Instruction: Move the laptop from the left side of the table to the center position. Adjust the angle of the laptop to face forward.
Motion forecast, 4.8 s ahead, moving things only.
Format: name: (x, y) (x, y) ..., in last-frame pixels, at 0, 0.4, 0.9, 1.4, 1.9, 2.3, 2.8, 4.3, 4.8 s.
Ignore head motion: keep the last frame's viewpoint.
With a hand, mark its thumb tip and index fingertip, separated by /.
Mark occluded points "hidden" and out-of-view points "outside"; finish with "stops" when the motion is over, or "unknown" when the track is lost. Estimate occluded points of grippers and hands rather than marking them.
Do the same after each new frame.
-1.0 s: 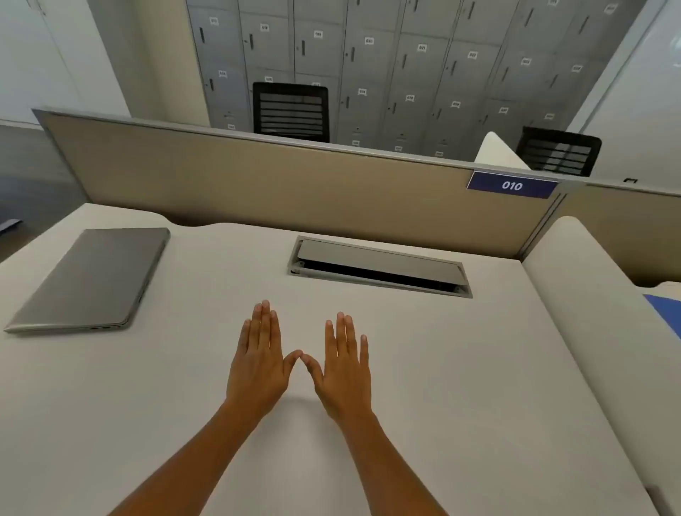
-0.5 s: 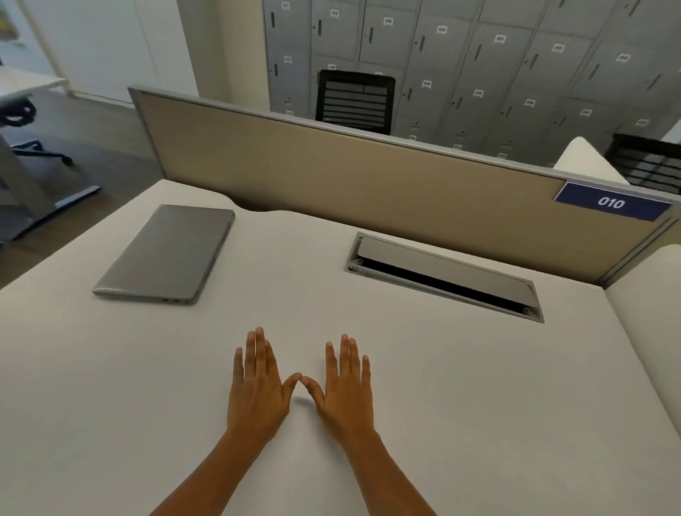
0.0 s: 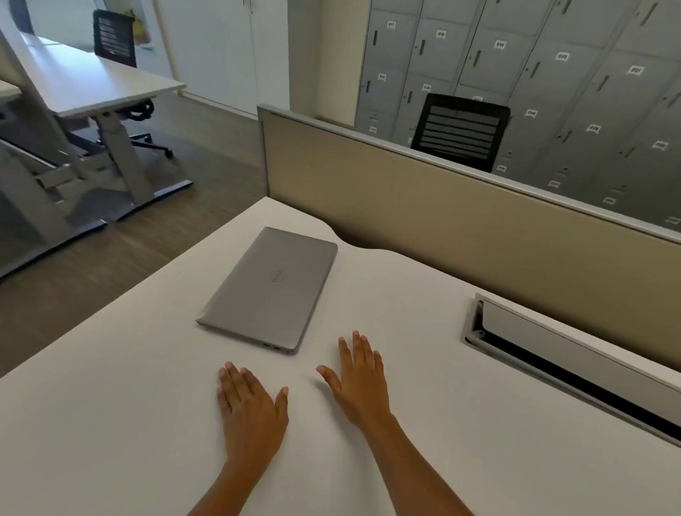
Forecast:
closed gray Dell laptop: (277, 280) (277, 280) (275, 278) (300, 306) (400, 400) outside outside outside outside
left hand: (284, 381)/(236, 369) (264, 333)/(221, 333) (267, 328)/(215, 328) (258, 347)/(228, 333) (333, 388)/(318, 360) (446, 496)/(422, 448) outside/(444, 495) outside/(558, 484) (561, 514)/(538, 472)
right hand: (322, 365)/(344, 334) (317, 267)/(331, 255) (296, 243)/(313, 239) (339, 266)/(359, 285) (483, 403)/(480, 438) outside outside outside outside

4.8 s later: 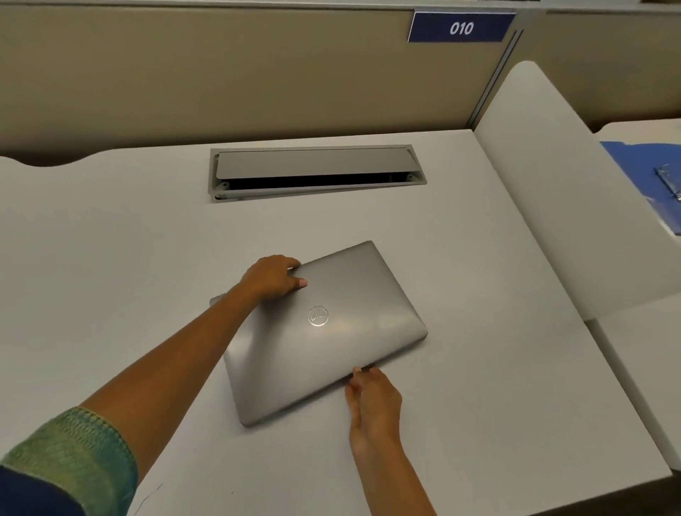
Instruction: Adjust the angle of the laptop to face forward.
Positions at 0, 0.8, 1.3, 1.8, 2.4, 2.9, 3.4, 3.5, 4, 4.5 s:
closed gray Dell laptop: (318, 318) (318, 326) (319, 328) (318, 329) (312, 328) (305, 342) (314, 351) stops
left hand: (306, 280)/(296, 264) (271, 332)/(257, 325) (266, 323)/(248, 315) (304, 261)/(295, 238) (318, 265)/(296, 250) (240, 301)/(225, 297) (227, 342)/(214, 337) (226, 344)/(213, 338) (225, 351)/(212, 344) (232, 364)/(198, 337)
right hand: (349, 374)/(351, 365) (367, 314)/(373, 308) (371, 311)/(381, 304) (361, 430)/(359, 434) (345, 416)/(348, 409) (383, 350)/(384, 344) (388, 329)/(390, 325) (387, 328)/(390, 323) (383, 321)/(388, 315) (381, 318)/(397, 302)

